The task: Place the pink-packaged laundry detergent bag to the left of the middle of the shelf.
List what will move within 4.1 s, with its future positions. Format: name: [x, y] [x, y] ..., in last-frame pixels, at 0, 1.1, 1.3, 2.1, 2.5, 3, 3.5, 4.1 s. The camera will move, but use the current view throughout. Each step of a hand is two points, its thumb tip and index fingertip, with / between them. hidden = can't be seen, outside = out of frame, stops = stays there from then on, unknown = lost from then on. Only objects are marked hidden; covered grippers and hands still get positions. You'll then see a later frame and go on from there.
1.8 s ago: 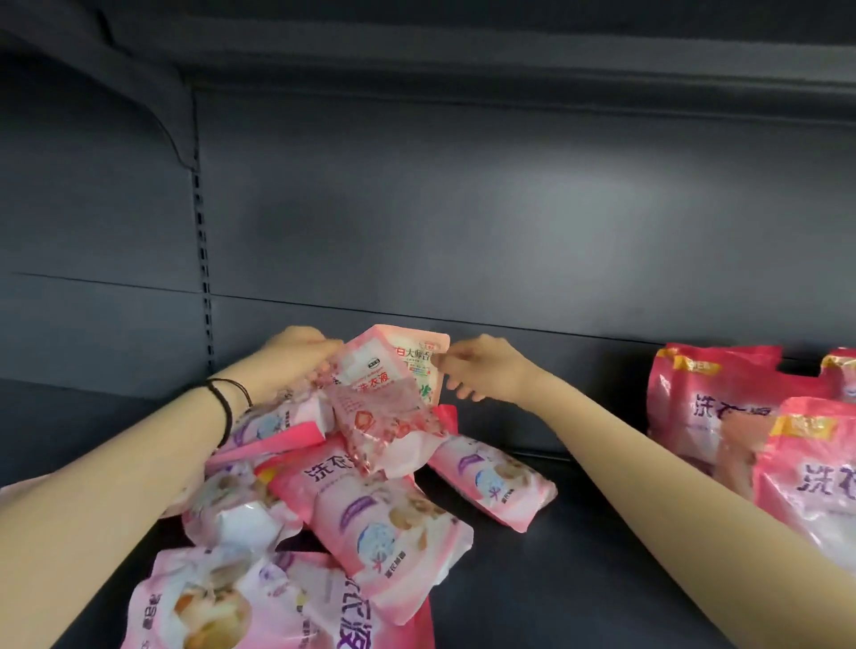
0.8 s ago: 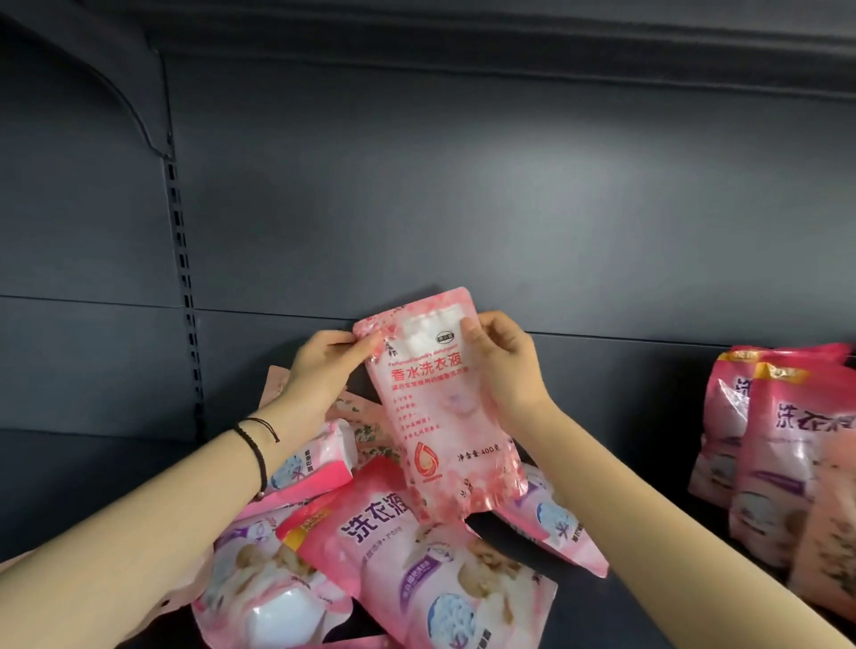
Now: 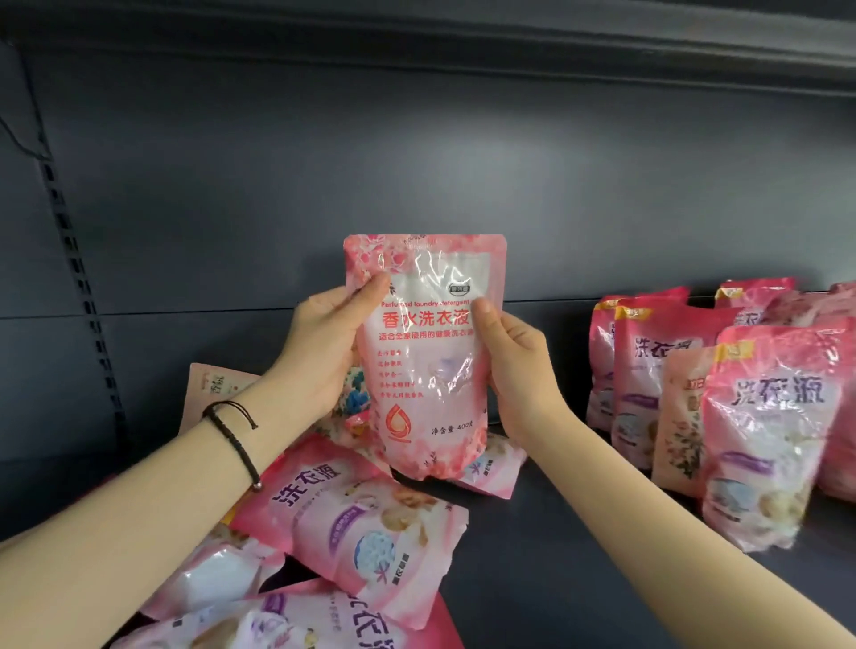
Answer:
pale pink floral detergent pouch: [425, 355] outside outside [832, 467] [838, 463] stops
bright pink detergent pouch: [490, 463] [490, 463] [490, 463] [490, 463] [490, 463] [490, 463] [490, 463] [458, 429]
left hand: [388, 279]/[400, 287] outside/[800, 421] outside/[815, 414] [853, 557]/[754, 490] [637, 547]/[565, 505] [392, 474]/[345, 448] [378, 412]/[339, 414] [384, 363]/[388, 366]
right hand: [474, 305]/[447, 318] outside outside outside [778, 571]/[784, 532] [505, 452]/[525, 427] [430, 396]/[453, 385] [430, 379]/[429, 401]

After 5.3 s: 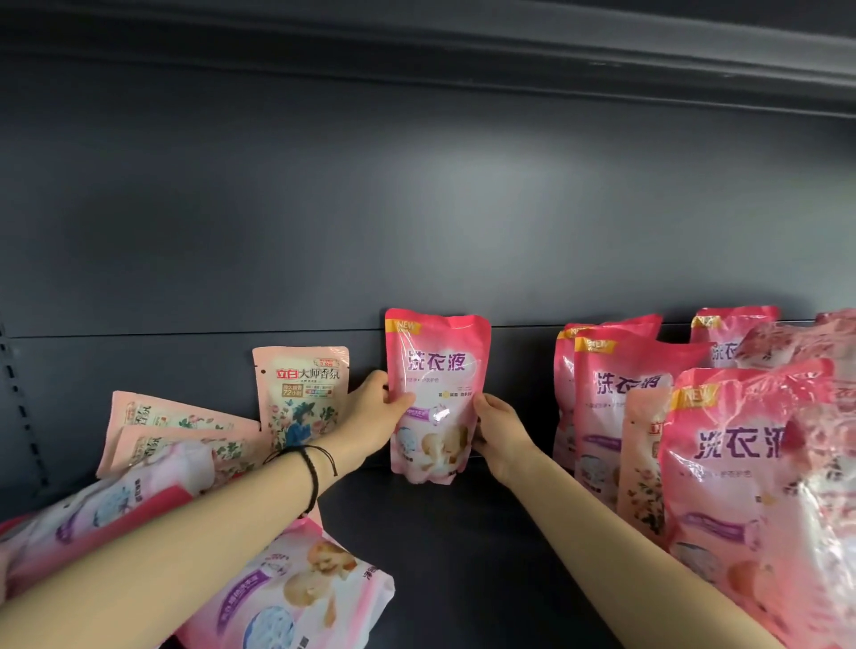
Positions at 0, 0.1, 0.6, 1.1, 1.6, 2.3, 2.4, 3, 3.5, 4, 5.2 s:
bright pink detergent pouch: [114, 508] [114, 508] [114, 508] [114, 508] [114, 508] [114, 508] [114, 508] [114, 508] [114, 508] hidden [96, 524]
left hand: [409, 393]/[400, 390] [411, 394]/[399, 392] [424, 401]/[407, 396] [403, 422]/[396, 425] [394, 422]/[389, 426] [393, 425]/[388, 430] [394, 428]/[388, 433] [428, 434]/[417, 392] [418, 446]/[397, 436] [307, 488]/[268, 465] [54, 556]/[50, 537]
right hand: [476, 399]/[455, 405] [477, 398]/[455, 403] [482, 408]/[472, 408] [472, 436]/[467, 447] [471, 448]/[469, 454] [469, 457]/[469, 460] [469, 459]/[469, 463] [440, 442]/[463, 403] [470, 480]/[482, 461] [435, 482]/[450, 462] [114, 492]/[112, 497]

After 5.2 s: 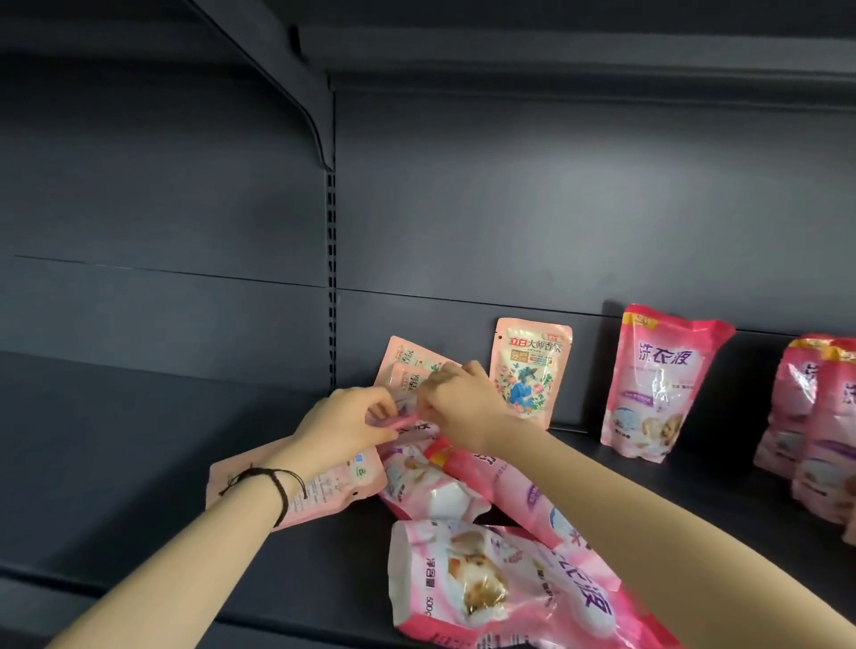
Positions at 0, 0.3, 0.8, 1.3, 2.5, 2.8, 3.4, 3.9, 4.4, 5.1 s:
bright pink detergent pouch: [405, 424] [443, 418] [511, 432] [496, 443] [484, 390] [558, 366] [700, 386] [681, 409] [685, 409] [677, 403]
left hand: [404, 436]/[398, 423] [415, 407]/[420, 412] [471, 398]/[479, 394] [445, 420]/[380, 364] [459, 352]/[457, 346] [523, 321]/[530, 336] [664, 329]/[671, 346] [657, 425]/[639, 402] [657, 436]/[646, 416] [637, 409]/[644, 407]
right hand: [429, 404]/[421, 407] [476, 388]/[474, 397] [488, 366]/[484, 392] [442, 395]/[456, 424] [521, 332]/[502, 344] [615, 315]/[596, 337] [762, 354]/[744, 360] [701, 413]/[705, 403] [711, 424]/[709, 418] [723, 436]/[710, 429]

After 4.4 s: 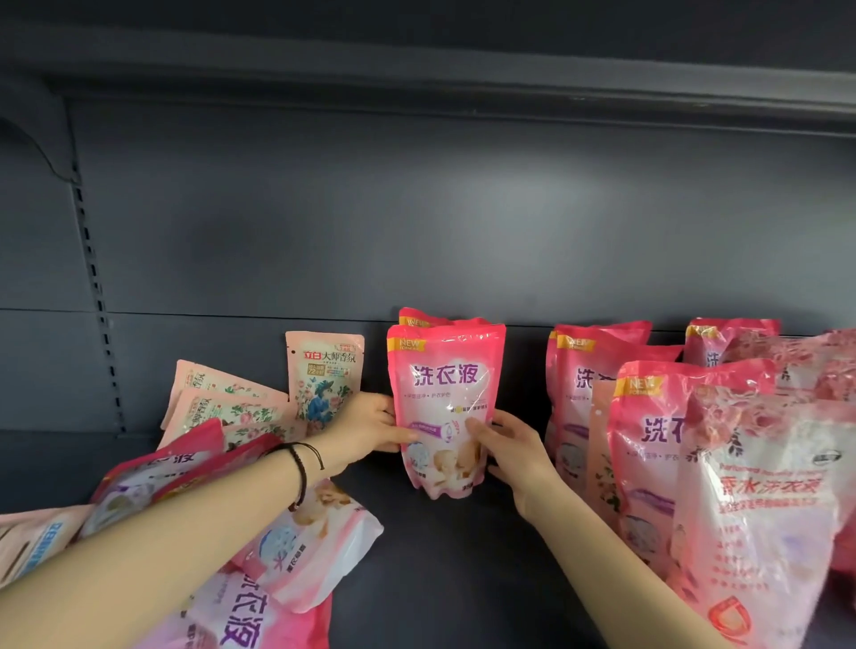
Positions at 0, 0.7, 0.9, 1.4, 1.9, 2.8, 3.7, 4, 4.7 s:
bright pink detergent pouch: [301, 535] [301, 535] [301, 535] [301, 535] [301, 535] [301, 535] [301, 535] [301, 535] [280, 498]
left hand: [423, 438]/[416, 419] [414, 412]/[421, 409] [416, 449]/[414, 448] [420, 459]/[411, 463] [407, 474]/[411, 451] [421, 438]/[407, 408] [190, 453]/[159, 441] [199, 456]/[177, 470] [229, 423]/[216, 429]
right hand: [469, 421]/[469, 414] [496, 430]/[491, 424] [498, 428]/[492, 424] [501, 428]/[493, 428] [492, 435]/[484, 432] [462, 466]/[489, 467] [261, 445]/[336, 428] [200, 419]/[271, 447] [265, 399]/[278, 418]

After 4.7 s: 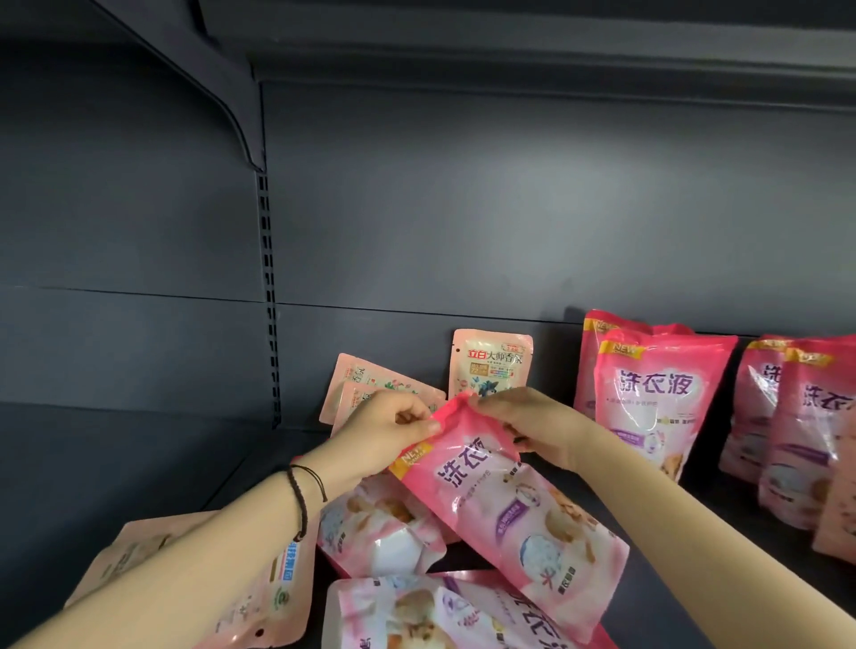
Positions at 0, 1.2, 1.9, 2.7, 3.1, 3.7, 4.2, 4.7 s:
bright pink detergent pouch: [511, 508] [654, 456] [701, 449] stops
bright pink detergent pouch: [377, 525] [377, 525] [377, 525] [377, 525] [377, 525] [377, 525] [377, 502] [378, 497]
left hand: [439, 426]/[438, 433] [595, 383]/[605, 380] [701, 499]/[640, 447] [643, 525]/[584, 503] [451, 548]/[397, 514] [322, 478]/[277, 475] [334, 461]/[316, 454] [334, 438]/[313, 425]
right hand: [464, 402]/[465, 420] [717, 401]/[659, 409] [701, 505]/[714, 461] [727, 519]/[722, 519] [591, 556]/[631, 518] [403, 467]/[460, 443] [364, 452]/[405, 450] [391, 409]/[397, 430]

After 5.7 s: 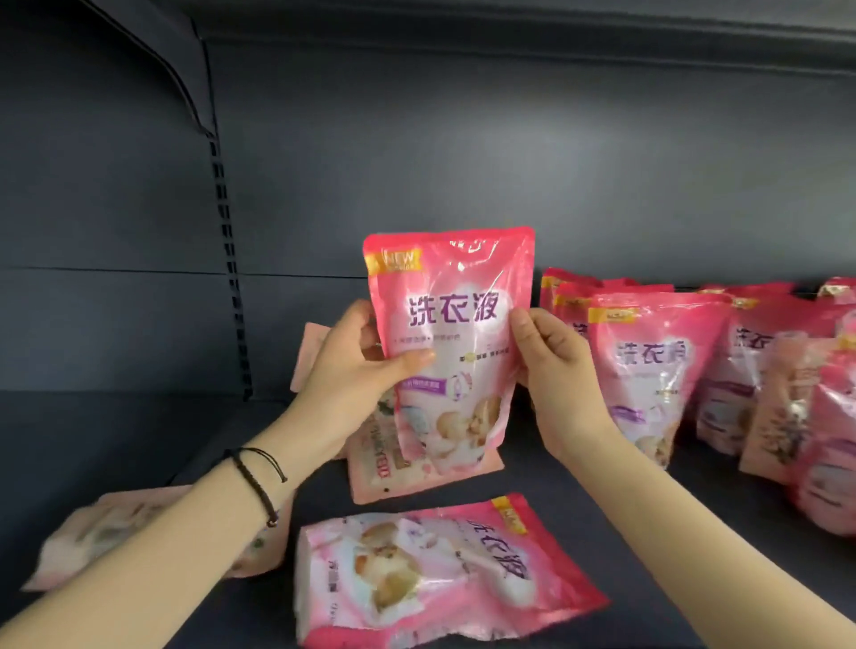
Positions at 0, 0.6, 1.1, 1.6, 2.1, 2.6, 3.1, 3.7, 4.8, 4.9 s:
bright pink detergent pouch: [449, 348] [696, 412] [673, 419] [687, 420] stops
bright pink detergent pouch: [439, 573] [439, 573] [439, 573] [439, 573] [439, 573] [439, 573] [441, 556] [421, 473] stops
left hand: [434, 355]/[412, 309] [676, 403]/[659, 374] [686, 500]/[620, 417] [676, 492]/[622, 447] [587, 598]/[495, 558] [429, 560]/[386, 528] [461, 508]/[451, 471] [415, 416]/[428, 411] [367, 413]/[383, 423] [356, 431]/[343, 383]
right hand: [515, 312]/[495, 342] [756, 379]/[748, 412] [692, 497]/[713, 435] [722, 500]/[766, 520] [693, 557]/[688, 523] [514, 523]/[589, 555] [534, 479]/[536, 495] [469, 339]/[482, 316] [504, 417]/[487, 404] [492, 442]/[498, 400]

